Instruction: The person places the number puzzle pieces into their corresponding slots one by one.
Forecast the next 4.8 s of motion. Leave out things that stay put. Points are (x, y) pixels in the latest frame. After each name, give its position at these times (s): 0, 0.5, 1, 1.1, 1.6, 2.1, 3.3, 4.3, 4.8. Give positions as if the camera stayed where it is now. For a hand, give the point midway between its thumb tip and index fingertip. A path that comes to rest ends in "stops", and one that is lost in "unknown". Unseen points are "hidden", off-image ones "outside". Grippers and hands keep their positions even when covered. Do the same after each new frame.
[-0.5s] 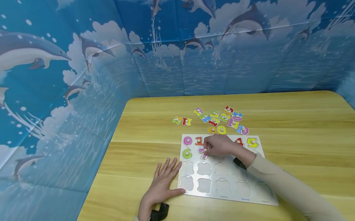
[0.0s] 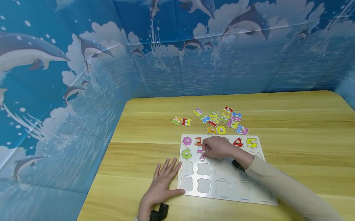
yellow number 8 piece: (221, 130) (221, 130) (221, 130) (221, 130) (221, 130) (220, 130) (219, 149) (217, 156) (217, 156)
right hand: (209, 154) (210, 154) (215, 144) (220, 139) (229, 130) (227, 132) (225, 150) (223, 157) (223, 157)

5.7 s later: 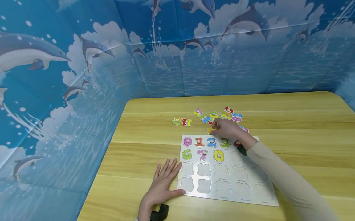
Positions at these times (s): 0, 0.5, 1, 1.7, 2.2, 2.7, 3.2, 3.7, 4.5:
orange number 9 piece: (211, 131) (212, 130) (215, 128) (236, 147) (236, 156) stops
right hand: (218, 132) (219, 132) (222, 130) (243, 147) (243, 158) (241, 158) (241, 158) (241, 158) (249, 131)

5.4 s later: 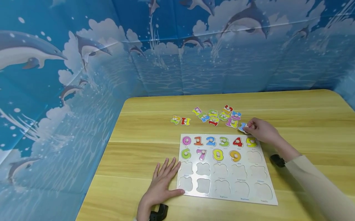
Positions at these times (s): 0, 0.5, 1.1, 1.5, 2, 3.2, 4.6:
blue and pink number 10 piece: (245, 128) (251, 147) (253, 155) (253, 156) stops
yellow and red number 11 piece: (186, 122) (186, 122) (186, 122) (186, 122) (186, 122) (186, 122) (193, 129)
right hand: (252, 129) (258, 147) (260, 156) (260, 157) (259, 157) (216, 133) (200, 128)

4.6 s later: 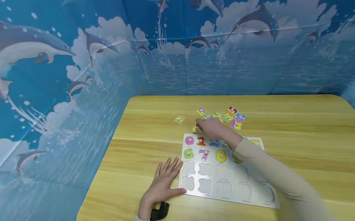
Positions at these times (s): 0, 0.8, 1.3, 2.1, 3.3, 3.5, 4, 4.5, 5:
yellow and red number 11 piece: (197, 130) (189, 169) stops
green and blue number 12 piece: (207, 117) (207, 117) (207, 117) (207, 117) (207, 119) (207, 120) (207, 127) (208, 161) (205, 169)
right hand: (204, 129) (194, 167) (192, 169) (192, 169) (214, 120) (213, 119) (214, 128) (214, 161) (211, 169)

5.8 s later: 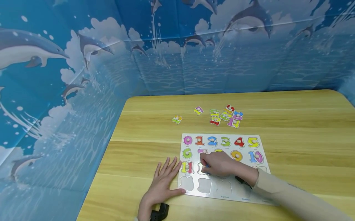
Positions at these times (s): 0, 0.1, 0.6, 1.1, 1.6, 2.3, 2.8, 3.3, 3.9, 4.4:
yellow and green number 13 piece: (225, 116) (225, 116) (225, 116) (225, 116) (225, 117) (223, 123) (224, 164) (222, 168) stops
right hand: (209, 169) (209, 169) (211, 162) (230, 117) (233, 118) (230, 125) (230, 162) (228, 168) (226, 170) (231, 142)

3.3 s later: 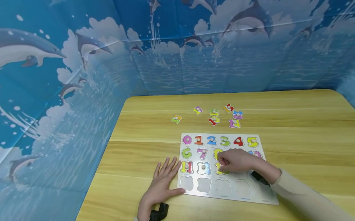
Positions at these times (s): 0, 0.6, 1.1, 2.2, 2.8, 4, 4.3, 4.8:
pink and yellow number 14 piece: (235, 123) (235, 123) (235, 123) (235, 124) (234, 133) (239, 170) stops
right hand: (227, 168) (225, 170) (230, 143) (241, 125) (241, 134) (246, 171) stops

